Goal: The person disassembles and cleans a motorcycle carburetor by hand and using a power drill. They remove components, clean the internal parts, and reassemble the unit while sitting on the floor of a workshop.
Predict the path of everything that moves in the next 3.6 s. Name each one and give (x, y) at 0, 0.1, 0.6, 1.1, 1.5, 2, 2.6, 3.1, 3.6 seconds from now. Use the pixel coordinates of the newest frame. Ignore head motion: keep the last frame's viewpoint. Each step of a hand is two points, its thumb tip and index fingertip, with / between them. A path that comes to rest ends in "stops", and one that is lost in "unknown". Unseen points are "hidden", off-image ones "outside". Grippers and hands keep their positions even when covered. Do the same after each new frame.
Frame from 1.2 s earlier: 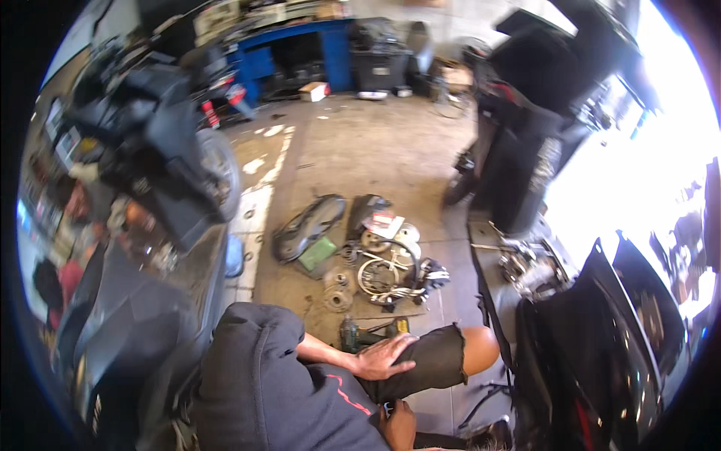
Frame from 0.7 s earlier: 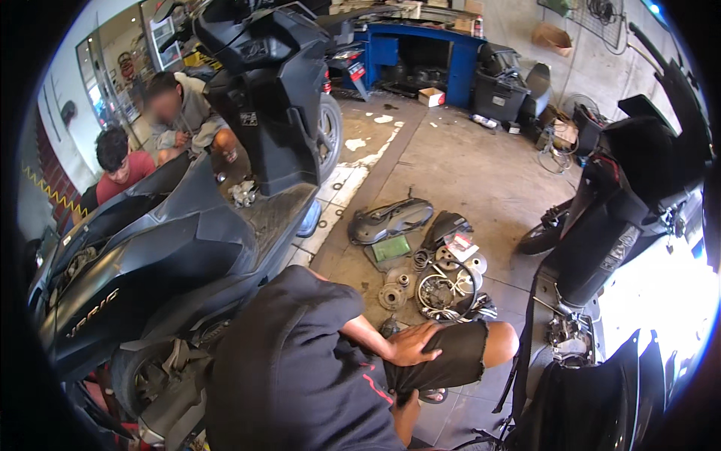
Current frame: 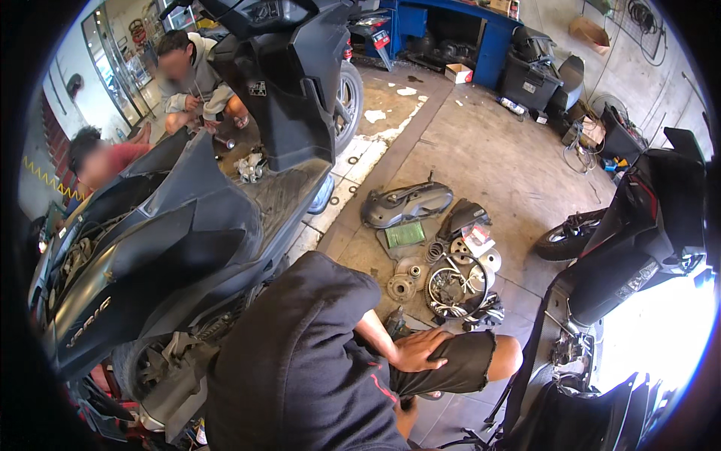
left hand: (444, 362)/(452, 334) (444, 362)/(451, 333) (443, 370)/(450, 341) (428, 334)/(428, 308) (440, 342)/(444, 322) (436, 380)/(455, 361) (432, 387)/(456, 363) stops
right hand: (395, 394)/(399, 397) (395, 394)/(399, 397) (393, 395)/(397, 400) (386, 390)/(397, 396) (378, 391)/(386, 401) (372, 394)/(385, 405) (376, 393)/(394, 401) stops

